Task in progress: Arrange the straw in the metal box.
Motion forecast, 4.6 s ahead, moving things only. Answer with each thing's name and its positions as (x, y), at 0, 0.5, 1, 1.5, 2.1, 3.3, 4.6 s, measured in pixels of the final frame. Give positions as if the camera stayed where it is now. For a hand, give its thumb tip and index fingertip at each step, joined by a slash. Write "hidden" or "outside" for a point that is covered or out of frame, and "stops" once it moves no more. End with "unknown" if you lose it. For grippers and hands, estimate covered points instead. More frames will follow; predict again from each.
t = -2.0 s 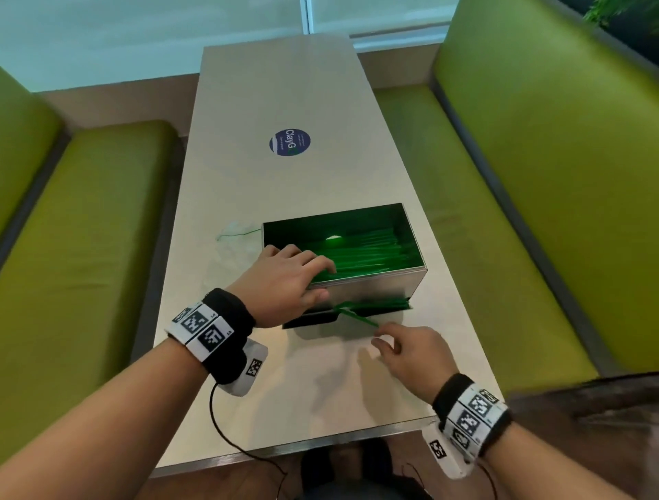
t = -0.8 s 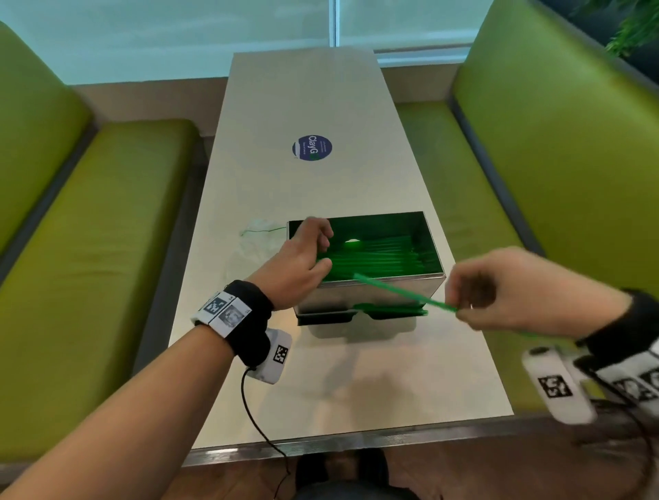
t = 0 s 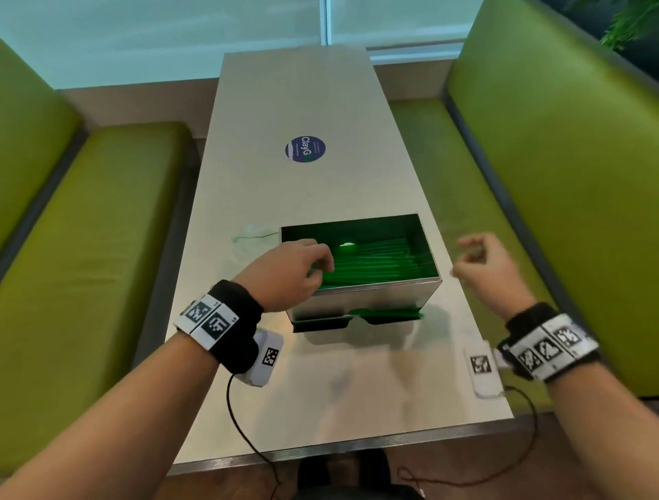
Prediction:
bunch of green straws: (371, 264) (386, 262) (384, 262) (384, 262) (383, 263) (387, 262) (347, 262)
single green straw: (387, 313) (378, 313) (377, 313) (377, 313) (386, 314) (366, 314) hidden
left hand: (319, 268)/(331, 269) (330, 276)/(336, 276) (344, 278)/(338, 277) (342, 277)/(340, 276) (343, 275)/(344, 279) (344, 277)/(341, 276) (330, 273)/(316, 279)
right hand: (454, 271)/(456, 248) (398, 324)/(391, 322) (401, 319)/(394, 320) (415, 316)/(418, 315) (382, 321)/(376, 322) (384, 324)/(379, 323) (370, 282)/(365, 281)

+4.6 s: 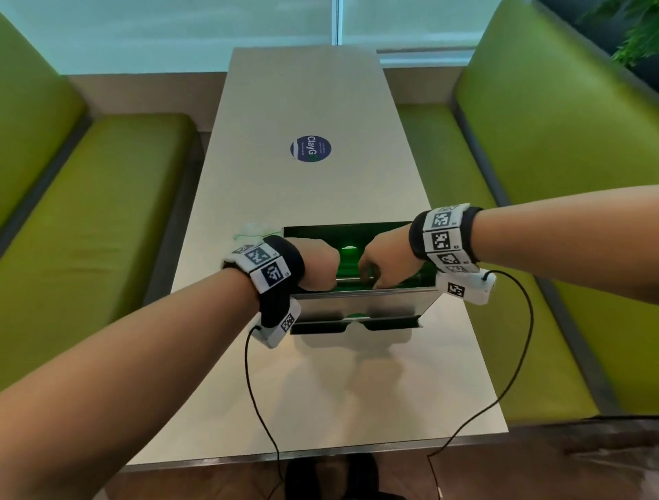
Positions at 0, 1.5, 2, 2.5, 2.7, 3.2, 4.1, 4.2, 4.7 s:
left hand: (331, 276)/(317, 281) (333, 258)/(319, 254) (324, 271)/(313, 269) (318, 279)/(312, 276) (316, 280)/(313, 276) (329, 280)/(319, 279) (317, 282)/(309, 284) (320, 282)/(309, 279) (324, 265)/(308, 262)
right hand: (371, 288)/(366, 285) (377, 261)/(384, 253) (377, 277)/(381, 272) (383, 282)/(378, 278) (388, 279)/(378, 283) (388, 286)/(381, 286) (386, 286)/(383, 285) (378, 285)/(384, 279) (381, 267)/(392, 269)

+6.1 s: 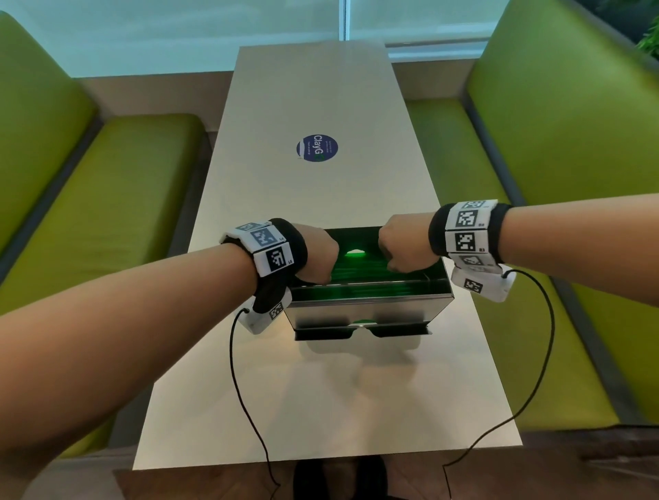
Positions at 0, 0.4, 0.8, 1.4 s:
bunch of green straws: (359, 270) (358, 273) (360, 274) (342, 279)
left hand: (330, 270)/(316, 265) (330, 281)/(321, 280) (328, 287)/(322, 288) (255, 296)/(220, 246)
right hand: (386, 261)/(400, 260) (388, 287)/(389, 283) (395, 288)/(393, 290) (246, 354)/(249, 340)

